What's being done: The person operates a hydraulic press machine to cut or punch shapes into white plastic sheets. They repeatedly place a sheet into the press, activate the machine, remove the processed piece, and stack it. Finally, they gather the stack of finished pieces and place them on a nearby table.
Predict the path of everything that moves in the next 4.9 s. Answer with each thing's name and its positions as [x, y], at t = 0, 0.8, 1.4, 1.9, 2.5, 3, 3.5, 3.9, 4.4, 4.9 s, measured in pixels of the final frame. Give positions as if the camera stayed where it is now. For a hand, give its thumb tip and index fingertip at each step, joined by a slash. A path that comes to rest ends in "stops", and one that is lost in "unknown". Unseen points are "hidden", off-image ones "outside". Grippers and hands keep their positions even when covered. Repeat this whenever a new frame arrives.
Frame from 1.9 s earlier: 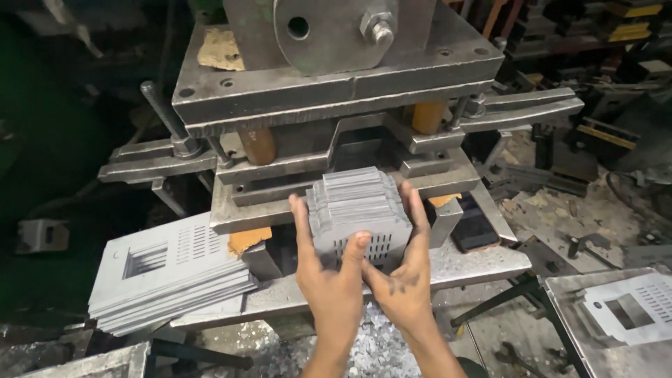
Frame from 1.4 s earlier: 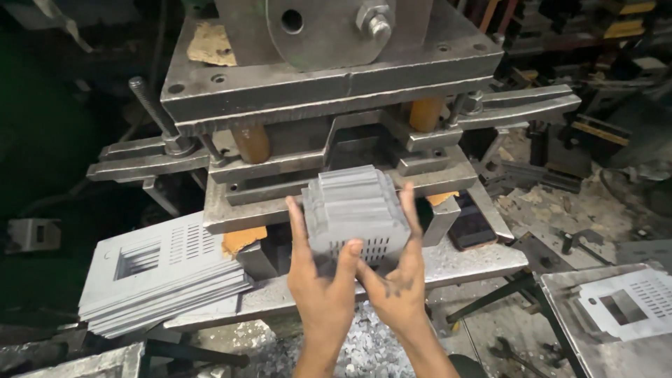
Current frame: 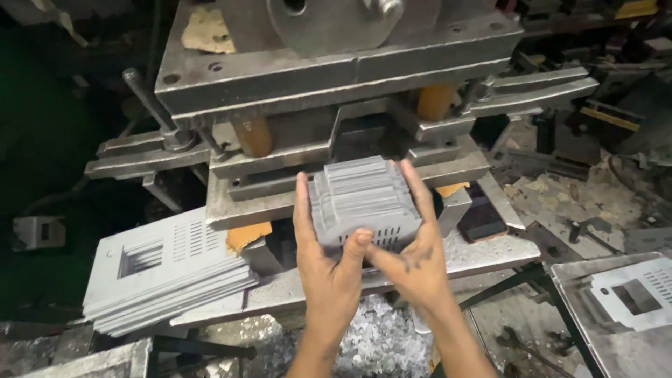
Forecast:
thick stack of white punched sheets with notched corners: [362, 208] [366, 217] [366, 220] [365, 215] [363, 220] [366, 222] [369, 221] [349, 237] [451, 299] outside
left hand: [367, 228]/[301, 178] [348, 264]/[324, 219] [339, 273]/[313, 222] [336, 258]/[311, 221] [336, 268]/[325, 224] [356, 274]/[310, 213] [370, 277]/[328, 224] [349, 288]/[344, 268] [437, 318]/[414, 292] outside
right hand: [356, 239]/[404, 163] [376, 257]/[408, 211] [403, 261]/[383, 221] [401, 255]/[382, 221] [394, 253]/[390, 215] [408, 265]/[385, 233] [381, 273]/[379, 244] [367, 286]/[381, 232] [486, 329]/[478, 305] outside

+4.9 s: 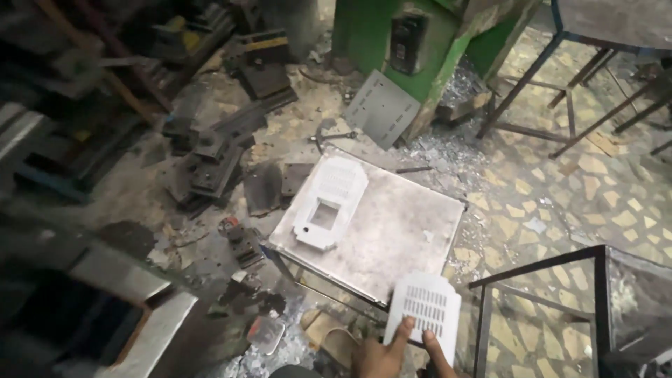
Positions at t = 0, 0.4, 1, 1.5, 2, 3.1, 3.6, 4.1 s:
thick stack of white punched sheets with notched corners: [422, 323] [406, 266] [416, 236] [424, 233] [416, 228] [406, 228] stops
left hand: [409, 319]/[395, 334] [392, 291]/[358, 288] [372, 353]/[366, 338] [374, 347]/[368, 335] [373, 345]/[364, 332] [418, 268]/[397, 257] [407, 271]/[391, 262] [416, 271]/[394, 244]
right hand: [429, 330]/[426, 327] [417, 263]/[413, 285] [447, 217]/[451, 265] [434, 246]/[440, 263] [439, 248]/[443, 261] [427, 303]/[448, 287] [421, 303]/[442, 289] [421, 304]/[442, 289]

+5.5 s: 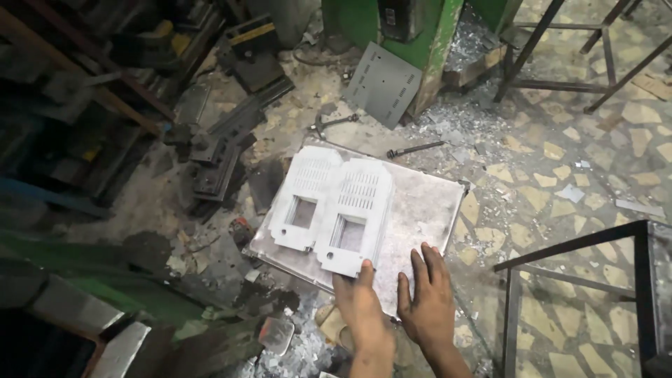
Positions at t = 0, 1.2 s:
left hand: [368, 265]/[343, 251] [402, 232]/[401, 204]
right hand: [403, 276]/[416, 252] [400, 291]/[414, 261]

